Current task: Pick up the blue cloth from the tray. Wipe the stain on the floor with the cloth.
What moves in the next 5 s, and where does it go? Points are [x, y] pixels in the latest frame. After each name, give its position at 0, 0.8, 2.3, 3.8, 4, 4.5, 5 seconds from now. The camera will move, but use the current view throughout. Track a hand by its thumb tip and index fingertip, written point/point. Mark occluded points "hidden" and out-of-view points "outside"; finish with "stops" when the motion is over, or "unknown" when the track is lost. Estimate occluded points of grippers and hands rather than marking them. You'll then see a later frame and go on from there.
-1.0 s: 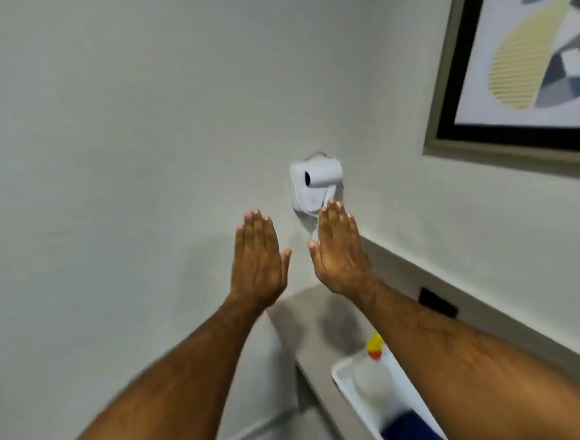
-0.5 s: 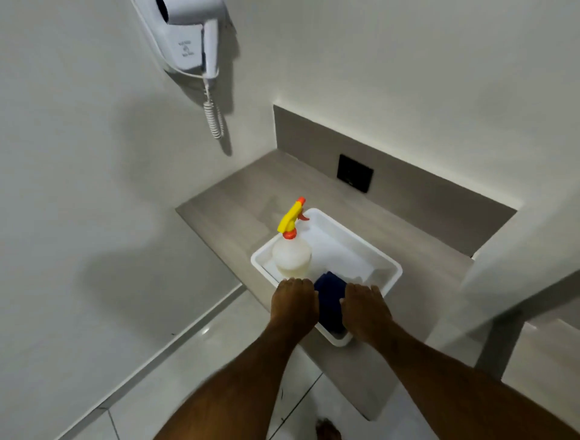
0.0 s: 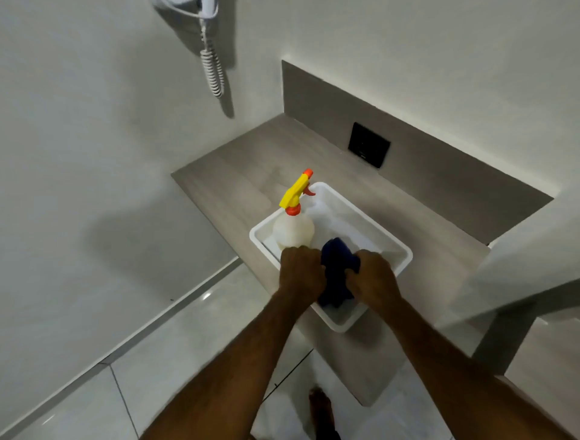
blue cloth: [337, 270] [248, 369] [245, 347] [281, 345] [260, 373] [291, 357] [245, 360]
left hand: [323, 262]/[317, 264] [228, 404]/[200, 386] [247, 409]/[218, 382] [248, 409]/[217, 382] [247, 410]/[217, 383] [247, 408]/[217, 383] [245, 417]/[218, 382]
right hand: [346, 271]/[353, 265] [254, 373]/[253, 362] [241, 361]/[239, 344] [276, 352]/[283, 337] [246, 381]/[258, 366] [282, 360]/[295, 351] [245, 376]/[239, 360]

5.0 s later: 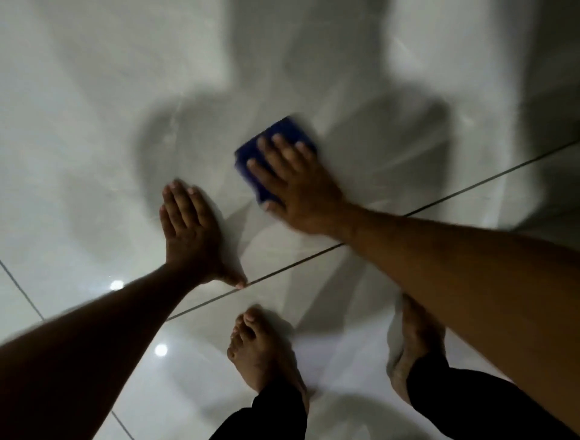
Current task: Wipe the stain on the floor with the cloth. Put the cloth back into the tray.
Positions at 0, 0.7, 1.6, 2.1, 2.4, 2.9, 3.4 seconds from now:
blue cloth: [276, 159] [303, 140] [290, 248] hidden hidden hidden hidden
left hand: [255, 288]/[193, 188] [253, 284]/[190, 187] [318, 287]/[227, 248] unknown
right hand: [268, 198]/[259, 153] [284, 182]/[286, 134] [297, 278]/[317, 241] unknown

